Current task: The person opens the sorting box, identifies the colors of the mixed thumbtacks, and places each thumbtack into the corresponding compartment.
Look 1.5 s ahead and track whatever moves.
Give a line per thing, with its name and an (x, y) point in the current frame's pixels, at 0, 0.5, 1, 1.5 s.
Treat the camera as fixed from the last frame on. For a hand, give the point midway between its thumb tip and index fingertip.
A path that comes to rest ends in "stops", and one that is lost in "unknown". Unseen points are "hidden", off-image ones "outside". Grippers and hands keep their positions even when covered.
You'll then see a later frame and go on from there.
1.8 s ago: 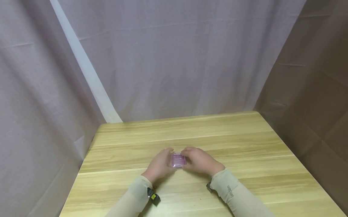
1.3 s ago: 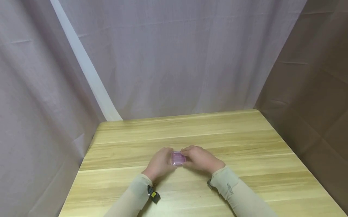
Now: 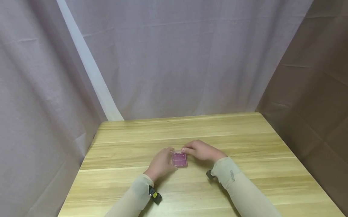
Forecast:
right hand: (188, 150) (188, 146) (188, 146) (195, 148)

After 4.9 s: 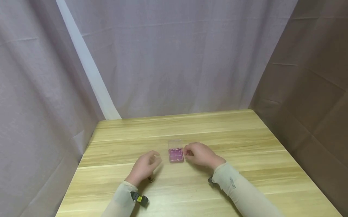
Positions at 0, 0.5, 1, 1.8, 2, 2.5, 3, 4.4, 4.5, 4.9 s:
green thumbtack: (208, 166) (208, 166) (208, 165) (204, 162) (199, 160) (186, 157) (178, 155) stops
right hand: (191, 156) (207, 158) (213, 165) (210, 162) (206, 161) (192, 157) (185, 156) (199, 158) (201, 158) (208, 163)

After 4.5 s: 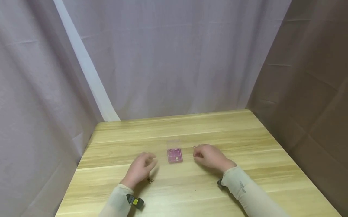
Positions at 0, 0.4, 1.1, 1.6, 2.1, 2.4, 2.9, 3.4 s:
green thumbtack: hidden hidden (202, 164) (194, 160) (182, 153) (179, 154) (179, 154) (180, 157)
right hand: (200, 158) (207, 163) (208, 165) (200, 161) (187, 156) (185, 155) (185, 155) (196, 155)

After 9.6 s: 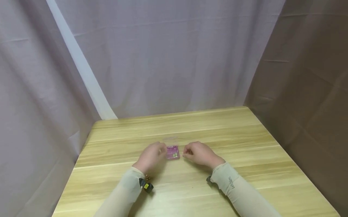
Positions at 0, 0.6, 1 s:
left hand: (173, 151) (175, 154) (162, 158)

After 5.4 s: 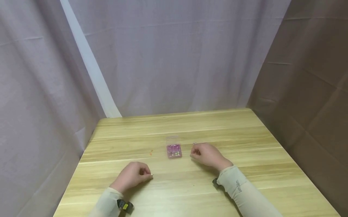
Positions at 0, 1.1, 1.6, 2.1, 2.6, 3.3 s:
gold thumbtack: (151, 176) (153, 164) (168, 153) (171, 153) stops
left hand: (157, 175) (157, 165) (173, 154) (178, 155) (178, 155) (159, 169)

